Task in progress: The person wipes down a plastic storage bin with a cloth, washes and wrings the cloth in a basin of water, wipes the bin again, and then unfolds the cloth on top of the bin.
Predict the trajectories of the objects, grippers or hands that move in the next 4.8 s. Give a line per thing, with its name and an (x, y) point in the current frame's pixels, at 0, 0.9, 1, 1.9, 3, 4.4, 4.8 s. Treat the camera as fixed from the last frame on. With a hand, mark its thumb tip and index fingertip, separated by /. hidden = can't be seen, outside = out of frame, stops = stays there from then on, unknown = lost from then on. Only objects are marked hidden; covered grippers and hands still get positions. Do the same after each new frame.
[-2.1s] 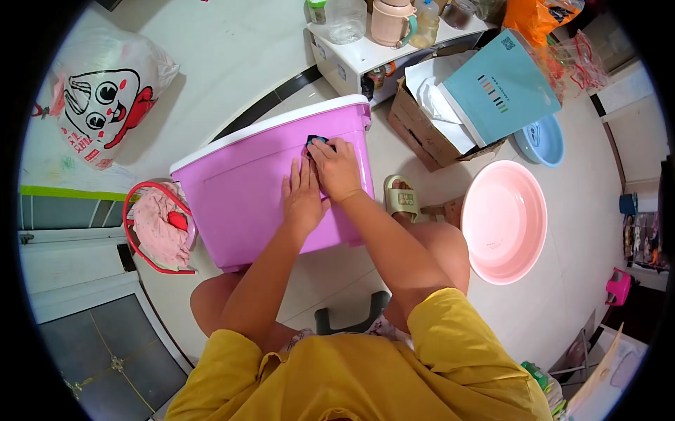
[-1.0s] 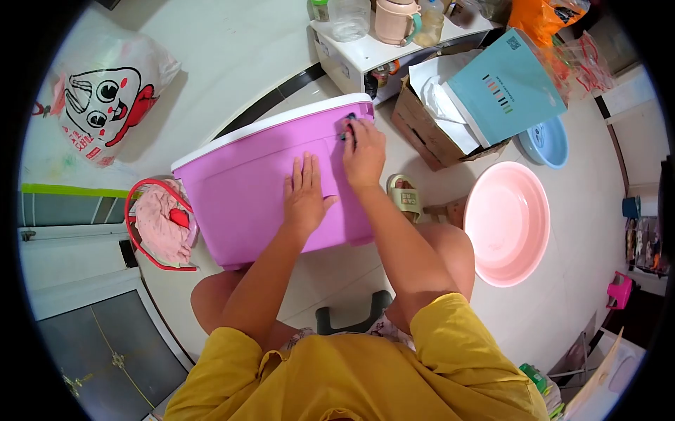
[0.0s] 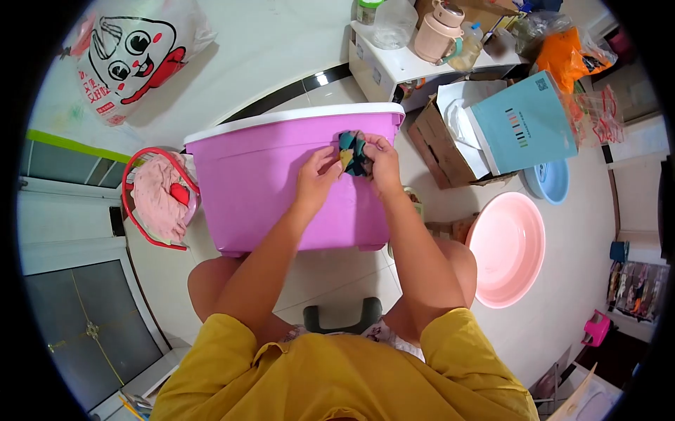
teal checkered patterned cloth: (354, 154) (321, 142) (326, 138) (380, 127) (381, 230) (512, 294) (493, 259)
left hand: (337, 162)/(335, 149) (310, 160)/(305, 136) (321, 168)/(309, 137) unknown
right hand: (365, 141)/(362, 133) (327, 159)/(315, 137) (332, 154)/(321, 132) (374, 129)/(389, 125) (380, 227)/(392, 220) (533, 301)/(523, 290) (498, 256)/(501, 251)

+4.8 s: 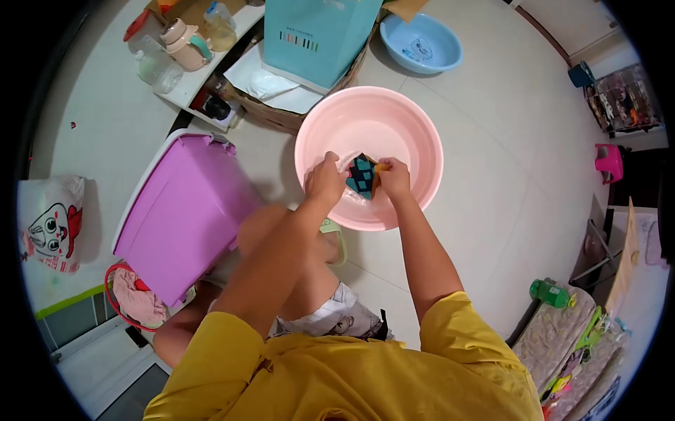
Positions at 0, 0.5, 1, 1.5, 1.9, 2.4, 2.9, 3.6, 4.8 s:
teal checkered patterned cloth: (363, 176) (364, 158) (367, 149) (360, 150) (353, 159) (364, 155) (347, 164) (361, 163) (360, 160)
left hand: (343, 171)/(336, 163) (365, 182)/(356, 151) (336, 158)/(327, 135) (354, 144)/(353, 142) (352, 147)/(360, 149) (349, 160)/(346, 146) (346, 147)/(352, 143) (344, 158)/(330, 144) (344, 129)/(343, 146)
right hand: (378, 167)/(380, 159) (380, 157)/(381, 155) (396, 146)/(401, 146) (360, 161)/(368, 148) (355, 146)/(363, 151) (380, 155)/(383, 147) (351, 143)/(357, 149) (379, 155)/(383, 153) (375, 153)/(375, 158)

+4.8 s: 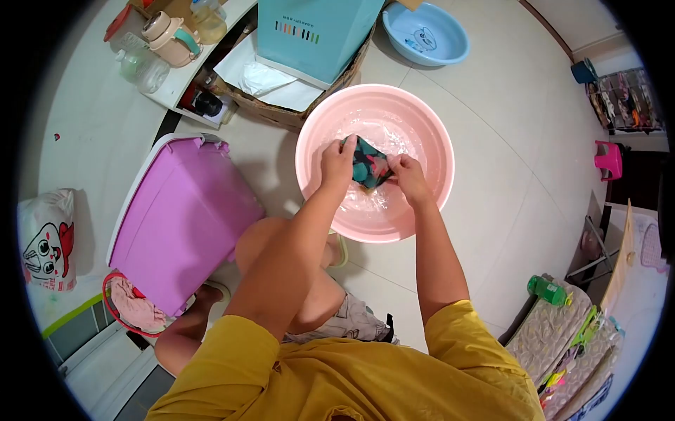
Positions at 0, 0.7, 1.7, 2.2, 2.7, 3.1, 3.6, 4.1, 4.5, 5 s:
teal checkered patterned cloth: (369, 164) (374, 167) (371, 167) (386, 161) (389, 161) (377, 161) (381, 163) (376, 161) (388, 153) (392, 147)
left hand: (353, 132)/(351, 149) (355, 160)/(353, 157) (350, 174)/(349, 155) (383, 165)/(382, 155) (371, 171)/(356, 161) (386, 158)/(353, 148) (395, 172)/(365, 148) (371, 165)/(369, 165) (367, 150)/(376, 156) (418, 192)/(381, 148)
right hand: (385, 157)/(386, 161) (391, 158)/(402, 161) (386, 167)/(392, 160) (393, 147)/(386, 150) (382, 150)/(385, 130) (384, 131)/(373, 161) (389, 138)/(375, 161) (372, 143)/(384, 119) (389, 131)/(385, 120) (397, 117)/(387, 145)

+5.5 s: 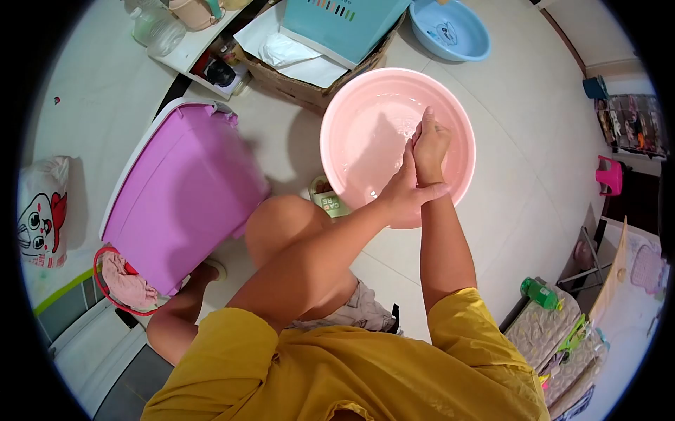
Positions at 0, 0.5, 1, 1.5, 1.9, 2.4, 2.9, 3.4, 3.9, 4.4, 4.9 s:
teal checkered patterned cloth: (421, 135) (408, 139) (400, 147) (407, 152) (409, 152) (390, 146) (220, 203) (208, 145) (166, 143) (175, 144) (173, 158)
left hand: (448, 185)/(411, 136) (401, 141)/(402, 139) (400, 147)/(387, 128) (402, 145)/(396, 133) (401, 149)/(395, 127) (388, 141)/(379, 106) (217, 230)/(179, 198) (176, 225)/(162, 208) (189, 212)/(178, 192) (193, 211)/(179, 188) (195, 210)/(183, 191)
right hand: (428, 105)/(419, 135) (427, 108)/(407, 102) (419, 147)/(420, 139) (431, 148)/(434, 133) (422, 152)/(417, 149) (413, 145)/(409, 139) (224, 193)/(218, 197) (200, 161)/(199, 154) (164, 149)/(167, 139) (171, 131)/(183, 114) (172, 152)/(171, 126)

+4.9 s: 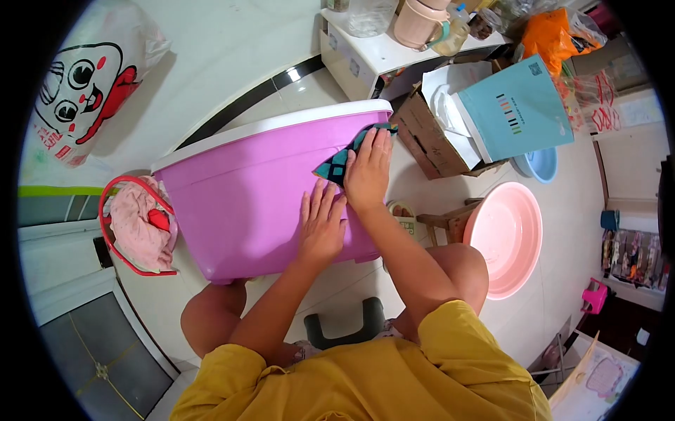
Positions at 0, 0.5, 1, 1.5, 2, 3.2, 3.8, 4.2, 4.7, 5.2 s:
teal checkered patterned cloth: (354, 156) (354, 151) (346, 151) (335, 153) (324, 157) (309, 163) (338, 153) (335, 155) (334, 155) (323, 156)
left hand: (343, 220)/(342, 194) (345, 221)/(340, 189) (335, 224)/(314, 187) (317, 242)/(294, 209) (310, 244)/(288, 212) (271, 231)/(237, 189) (279, 226)/(242, 180) (279, 227)/(238, 181) unknown
right hand: (354, 148)/(378, 126) (346, 145)/(367, 117) (336, 145)/(357, 112) (322, 151)/(337, 116) (311, 154)/(328, 120) (300, 162)/(314, 127) (317, 152)/(338, 118) (324, 151)/(339, 119) (322, 148)/(337, 117) (311, 150)/(326, 119)

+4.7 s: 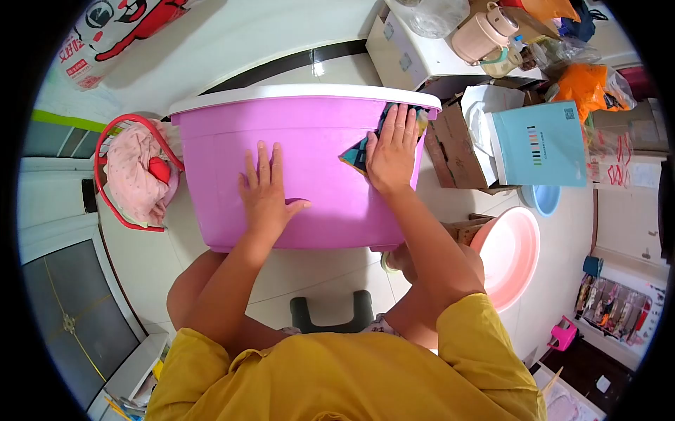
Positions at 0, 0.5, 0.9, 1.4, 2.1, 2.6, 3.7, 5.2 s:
teal checkered patterned cloth: (383, 142) (371, 140) (359, 137) hidden hidden (319, 135) (299, 131) (255, 136)
right hand: (372, 131)/(395, 105) (360, 130)/(385, 104) (349, 129)/(374, 103) unknown

